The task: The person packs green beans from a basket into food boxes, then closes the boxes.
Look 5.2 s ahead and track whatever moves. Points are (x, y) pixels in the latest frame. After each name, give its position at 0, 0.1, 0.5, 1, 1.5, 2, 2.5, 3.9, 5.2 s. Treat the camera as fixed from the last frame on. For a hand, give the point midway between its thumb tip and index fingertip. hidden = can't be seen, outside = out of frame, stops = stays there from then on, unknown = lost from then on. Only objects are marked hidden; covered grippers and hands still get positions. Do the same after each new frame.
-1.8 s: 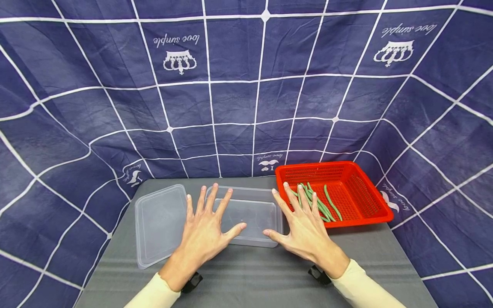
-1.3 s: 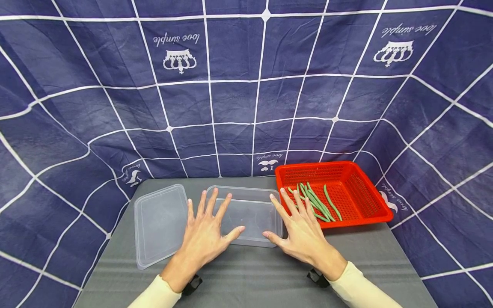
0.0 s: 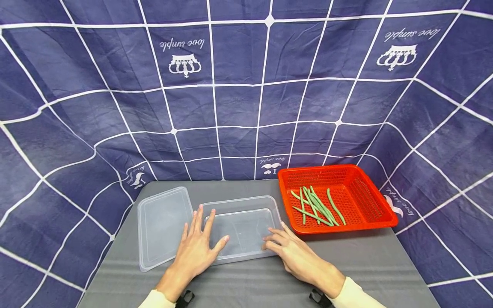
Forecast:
green bean: hidden hidden hidden hidden hidden hidden hidden (314, 199) (291, 194)
left hand: (217, 226) (216, 226) (214, 223) (214, 223) (213, 224) (214, 223) (213, 224) (213, 223) (207, 224)
right hand: (273, 252) (272, 254) (269, 247) (289, 212) (302, 193) (309, 198) (313, 202) (312, 199) (284, 192)

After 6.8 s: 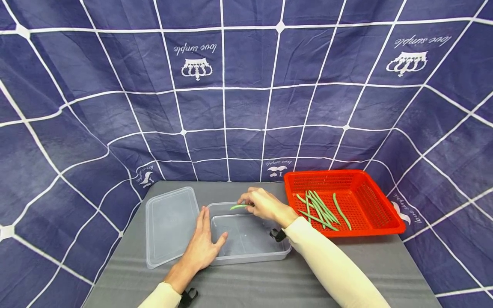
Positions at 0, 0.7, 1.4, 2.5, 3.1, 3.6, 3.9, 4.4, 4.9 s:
green bean: (251, 206) (244, 219) stops
right hand: (239, 209) (238, 209) (257, 202) (297, 196) (314, 201) (312, 207) (316, 208) (318, 207) (318, 195)

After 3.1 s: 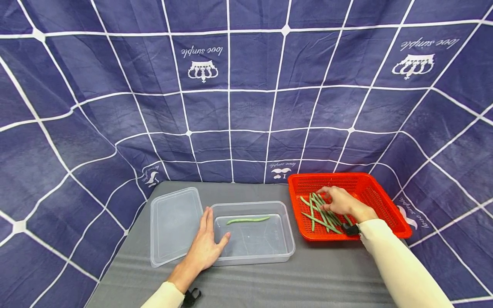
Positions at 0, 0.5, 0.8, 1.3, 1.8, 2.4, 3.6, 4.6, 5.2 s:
green bean: hidden hidden hidden (325, 209) (325, 203) (317, 194) (278, 203) (253, 213) (250, 217)
right hand: (318, 204) (316, 210) (320, 211) (322, 210) (322, 197) (314, 190) (272, 204) (245, 217) (241, 220)

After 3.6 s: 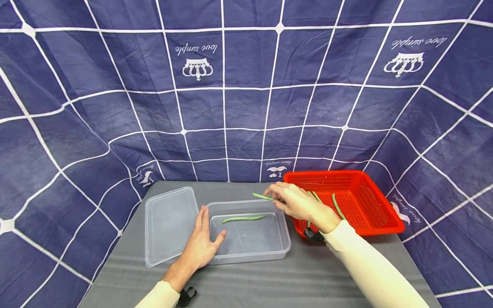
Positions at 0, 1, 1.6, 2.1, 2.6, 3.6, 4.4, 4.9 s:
green bean: (273, 200) (248, 211) (246, 215) (244, 227) stops
right hand: (267, 201) (241, 214) (236, 218) (244, 216) (257, 205) (298, 199) (308, 214) (310, 220)

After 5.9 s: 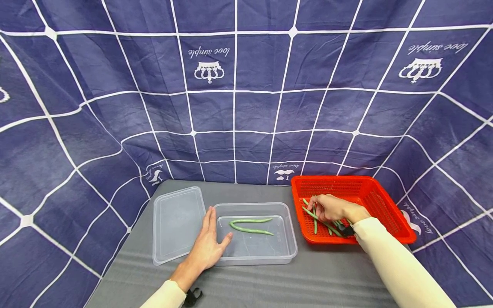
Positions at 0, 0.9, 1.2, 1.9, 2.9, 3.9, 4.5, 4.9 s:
green bean: (320, 219) (316, 210) (314, 211) (307, 211) (283, 212) (261, 213) (258, 214) (255, 216)

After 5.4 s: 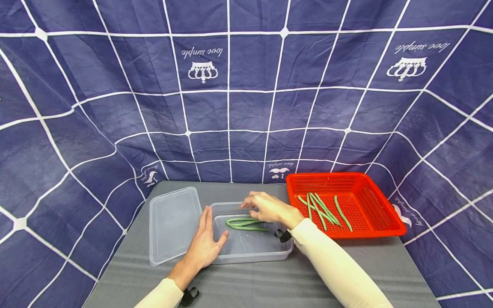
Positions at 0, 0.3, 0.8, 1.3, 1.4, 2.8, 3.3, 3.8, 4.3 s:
right hand: (243, 213) (247, 211) (261, 203) (280, 192) (285, 189) (309, 204) (311, 209) (312, 207) (314, 203)

